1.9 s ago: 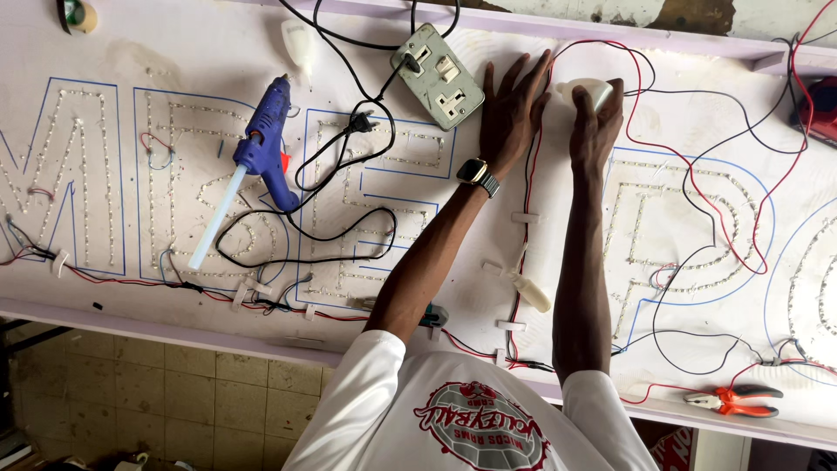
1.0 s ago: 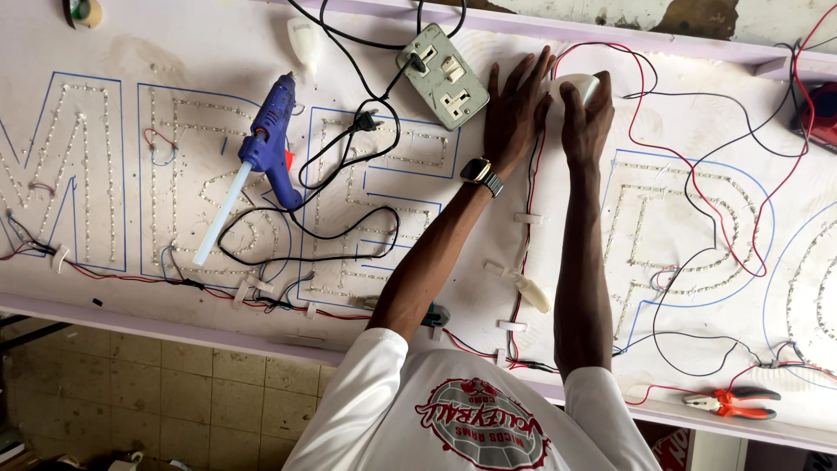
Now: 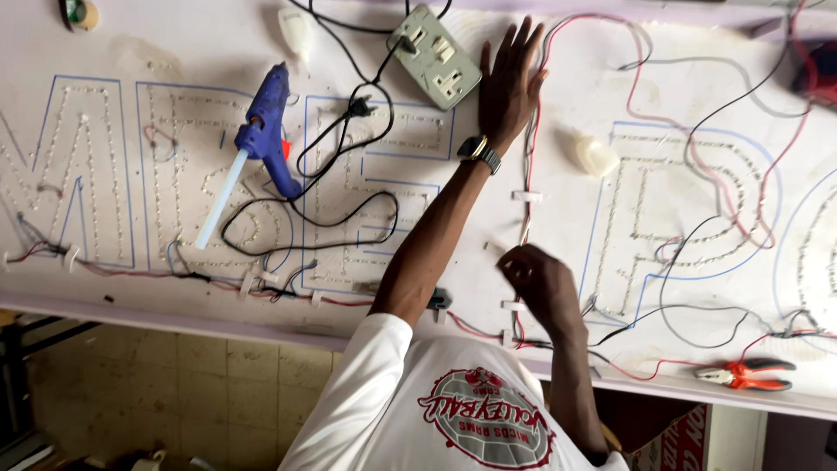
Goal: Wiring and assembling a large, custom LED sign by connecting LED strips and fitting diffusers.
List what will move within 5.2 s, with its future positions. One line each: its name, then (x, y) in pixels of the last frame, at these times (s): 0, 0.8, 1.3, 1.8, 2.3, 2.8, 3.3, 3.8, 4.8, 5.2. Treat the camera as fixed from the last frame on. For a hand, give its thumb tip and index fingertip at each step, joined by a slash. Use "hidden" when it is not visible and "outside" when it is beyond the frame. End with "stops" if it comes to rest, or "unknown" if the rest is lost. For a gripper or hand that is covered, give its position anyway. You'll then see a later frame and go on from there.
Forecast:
small white plastic tab: hidden hidden (510, 244) (533, 165) (556, 53) stops
left hand: (544, 71)/(542, 24) (548, 65)/(549, 24) (546, 68)/(547, 28) (545, 69)/(544, 28) (554, 64)/(555, 37) (554, 68)/(553, 53) (564, 65)/(552, 60) (564, 67)/(557, 62) (557, 84)/(555, 49) (558, 81)/(556, 50)
right hand: (501, 268)/(500, 267) (413, 296)/(421, 299) (509, 239)/(509, 236) (541, 170)/(534, 161) (552, 52)/(561, 49) (543, 45)/(573, 50) (567, 62)/(568, 55) (576, 70)/(566, 56) (579, 75)/(562, 55) (584, 81)/(563, 57)

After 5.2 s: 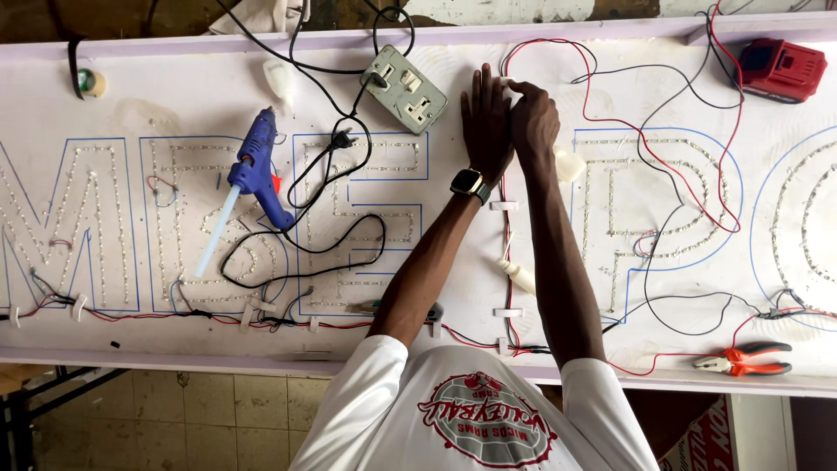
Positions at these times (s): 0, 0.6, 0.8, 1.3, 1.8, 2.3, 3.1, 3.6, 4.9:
left hand: (507, 103)/(501, 78) (506, 101)/(511, 88) (518, 89)/(513, 89) (502, 94)/(515, 74) (502, 93)/(510, 70) (504, 85)/(509, 69) (498, 89)/(508, 70) (497, 85)/(507, 72) (516, 137)/(508, 59)
right hand: (528, 101)/(509, 83) (528, 96)/(510, 78) (526, 93)/(512, 78) (536, 91)/(516, 74) (533, 94)/(518, 75) (527, 93)/(516, 76) (525, 87)/(513, 77) (511, 73)/(513, 80) (537, 82)/(517, 69)

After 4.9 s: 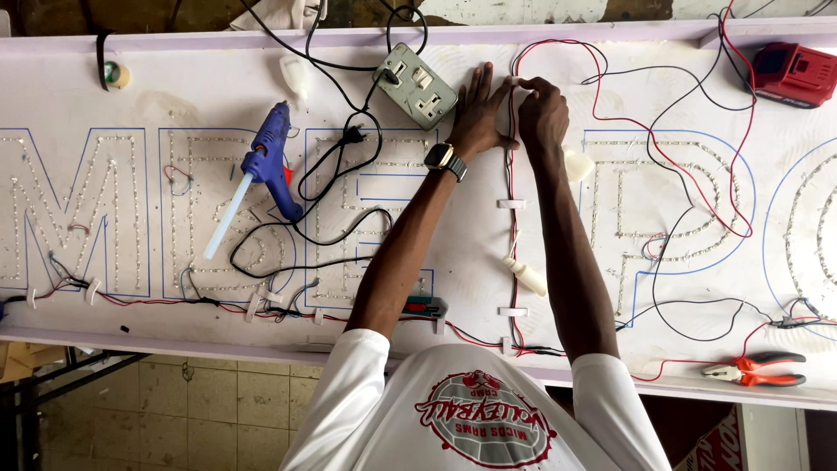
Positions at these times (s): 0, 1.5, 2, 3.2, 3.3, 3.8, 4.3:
small white plastic tab: (514, 81) (512, 83) (494, 111) stops
left hand: (518, 150)/(512, 74) (506, 147)/(507, 74) (488, 169)/(492, 131) (383, 352)/(377, 330) (378, 353)/(371, 333) (344, 365)/(332, 356) (313, 369)/(309, 373)
right hand: (539, 97)/(519, 84) (518, 102)/(517, 84) (487, 165)/(489, 145) (367, 350)/(378, 335) (364, 351)/(376, 340) (362, 368)/(368, 348) (359, 366)/(364, 360)

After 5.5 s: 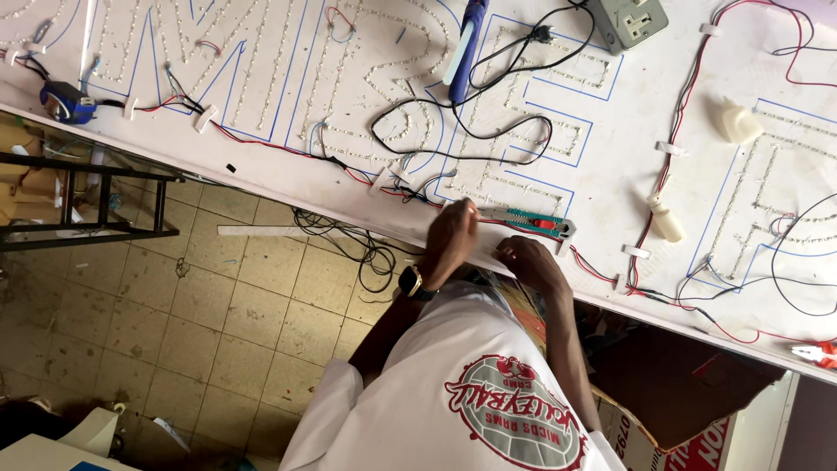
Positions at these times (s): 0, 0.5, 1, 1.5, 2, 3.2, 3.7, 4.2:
small white plastic tab: hidden hidden (500, 220) (553, 238) (559, 250) hidden (463, 223) (527, 230)
left hand: (473, 216)/(473, 217) (415, 191)/(400, 175) (487, 223)/(480, 217) (549, 242)/(554, 232) (518, 266)/(498, 260) (436, 228)/(418, 203) (464, 248)/(456, 231) (515, 241)/(525, 230)
right hand: (497, 254)/(497, 251) (496, 253)/(494, 250) (528, 232)/(525, 221) (543, 248)/(549, 248) (555, 258)/(549, 250) (463, 234)/(461, 237) (466, 218)/(462, 225) (526, 234)/(528, 231)

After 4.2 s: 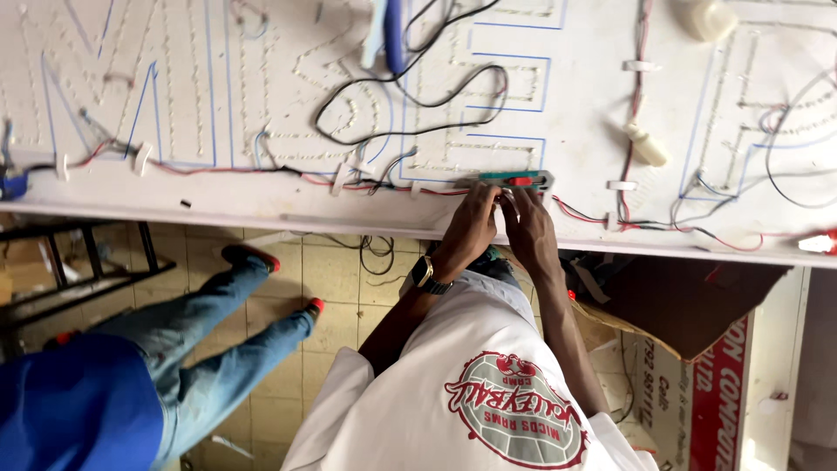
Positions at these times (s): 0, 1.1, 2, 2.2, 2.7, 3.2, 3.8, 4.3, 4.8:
small white plastic tab: (504, 195) (697, 202) (720, 233) (709, 227) (768, 233) (798, 235) (784, 247) (768, 236) (764, 237)
spliced red and black wires: (683, 229) (706, 191) (714, 226) (711, 222) (732, 227) (751, 226) (735, 224) (735, 224) (725, 225)
left hand: (494, 208)/(502, 195) (691, 217)/(698, 195) (711, 247)/(719, 234) (703, 243)/(713, 234) (728, 237)/(735, 225) (745, 246)/(736, 229) (720, 233)/(714, 226) (720, 233)/(722, 224) (707, 230)/(713, 227)
right hand: (503, 200)/(505, 195) (681, 210)/(726, 183) (719, 230)/(732, 230) (706, 230)/(719, 227) (757, 225)/(758, 225) (791, 242)/(791, 225) (780, 256)/(774, 228) (767, 241)/(759, 228) (758, 239)/(753, 232)

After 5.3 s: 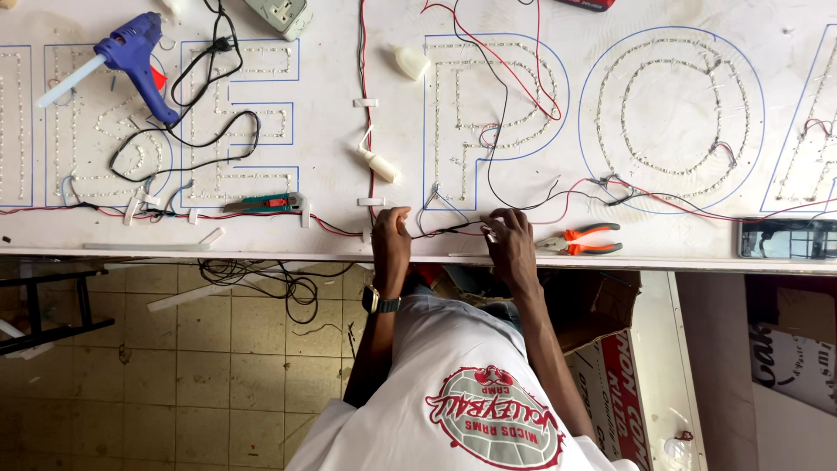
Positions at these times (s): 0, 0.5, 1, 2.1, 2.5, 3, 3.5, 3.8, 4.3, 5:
small white plastic tab: (488, 232) (477, 233) (471, 234) (472, 235) (477, 238) (481, 234) (481, 235) (478, 230) (480, 229) (508, 230)
spliced red and black wires: (458, 228) (455, 230) (458, 231) (455, 231) (458, 228) (465, 229) (458, 231) (457, 226) (464, 229) (480, 228)
left hand: (402, 224)/(409, 212) (430, 224)/(436, 215) (451, 210)/(444, 210) (458, 245)/(456, 225) (464, 233)/(458, 226) (459, 233)/(460, 227) (447, 240)/(448, 228) (441, 232)/(449, 224) (452, 233)/(458, 223) (461, 230)/(465, 226)
right hand: (486, 234)/(479, 222) (482, 240)/(467, 222) (480, 243)/(463, 226) (476, 241)/(459, 233) (480, 245)/(463, 231) (487, 241)/(473, 232) (488, 242)/(472, 233) (489, 239)/(472, 228) (476, 235)/(473, 228) (505, 236)/(494, 229)

